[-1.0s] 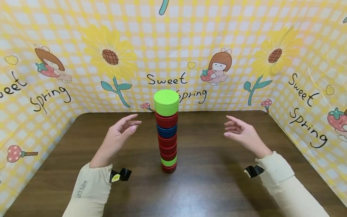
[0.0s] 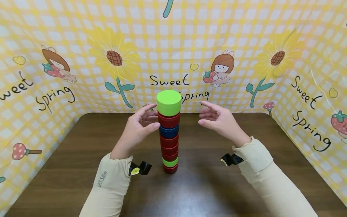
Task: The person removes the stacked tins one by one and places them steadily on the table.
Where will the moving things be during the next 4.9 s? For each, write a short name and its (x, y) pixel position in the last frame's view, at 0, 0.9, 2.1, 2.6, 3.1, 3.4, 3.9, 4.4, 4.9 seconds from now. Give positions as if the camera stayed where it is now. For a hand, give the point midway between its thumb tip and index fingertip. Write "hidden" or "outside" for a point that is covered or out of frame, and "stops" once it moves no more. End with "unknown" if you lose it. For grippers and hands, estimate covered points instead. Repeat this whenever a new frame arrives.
lime green round tin: (169, 102) (169, 102) (170, 103) (176, 102) (188, 101) (197, 102) (207, 107) (212, 112) (208, 122)
left hand: (153, 113) (162, 114) stops
right hand: (193, 111) (166, 98) (164, 102) (169, 100) (182, 100) (190, 101) (200, 106) (206, 112) (203, 121)

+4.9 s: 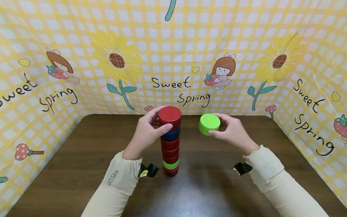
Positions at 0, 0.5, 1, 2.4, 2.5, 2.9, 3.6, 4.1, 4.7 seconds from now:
lime green round tin: (209, 124) (212, 133) (214, 140) (213, 162) (213, 163) (214, 165) stops
right hand: (204, 124) (206, 133) (208, 141) (207, 161) (207, 162) (207, 164) (208, 163) (198, 129) (168, 110)

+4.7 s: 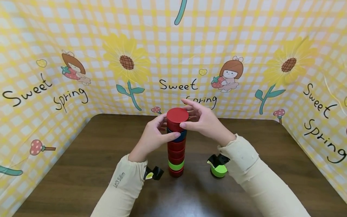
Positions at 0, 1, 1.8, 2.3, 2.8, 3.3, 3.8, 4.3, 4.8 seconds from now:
red round tin: (177, 119) (177, 119) (182, 116) (190, 116) (203, 118) (214, 120) (228, 125) (242, 134) (242, 142)
right hand: (175, 111) (172, 115) (176, 113) (184, 114) (197, 115) (208, 118) (221, 122) (235, 131) (235, 140)

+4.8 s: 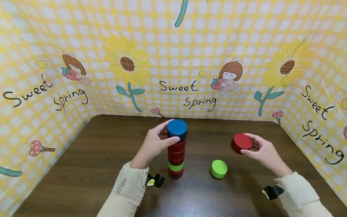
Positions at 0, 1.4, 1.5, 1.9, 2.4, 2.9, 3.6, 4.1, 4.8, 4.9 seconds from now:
red round tin: (242, 143) (241, 161) (241, 162) (241, 164) (240, 165) (238, 167) (238, 168) (239, 168) (238, 172) (238, 172)
right hand: (235, 141) (234, 159) (234, 160) (233, 162) (232, 163) (231, 165) (230, 167) (232, 168) (238, 153) (235, 147)

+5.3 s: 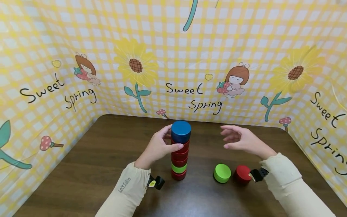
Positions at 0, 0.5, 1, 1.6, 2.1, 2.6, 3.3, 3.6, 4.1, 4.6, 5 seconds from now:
blue round tin: (181, 131) (181, 131) (181, 131) (182, 132) (184, 131) (201, 130) (231, 136) (243, 139) (256, 148) (266, 155) (268, 161)
right hand: (216, 136) (193, 128) (179, 128) (175, 129) (179, 129) (194, 128) (224, 133) (235, 137) (249, 145) (258, 153) (261, 159)

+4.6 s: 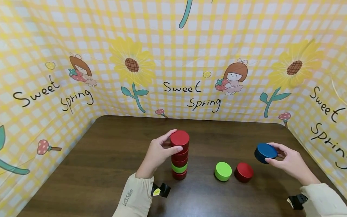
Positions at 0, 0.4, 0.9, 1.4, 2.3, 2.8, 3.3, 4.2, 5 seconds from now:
blue round tin: (266, 153) (268, 158) (267, 164) (265, 167) (264, 170) (263, 172) stops
left hand: (173, 137) (173, 137) (173, 137) (173, 137) (173, 138) (173, 137) (174, 138) (169, 140) (169, 146)
right hand: (258, 151) (261, 157) (259, 162) (259, 164) (259, 168) (258, 170) unknown

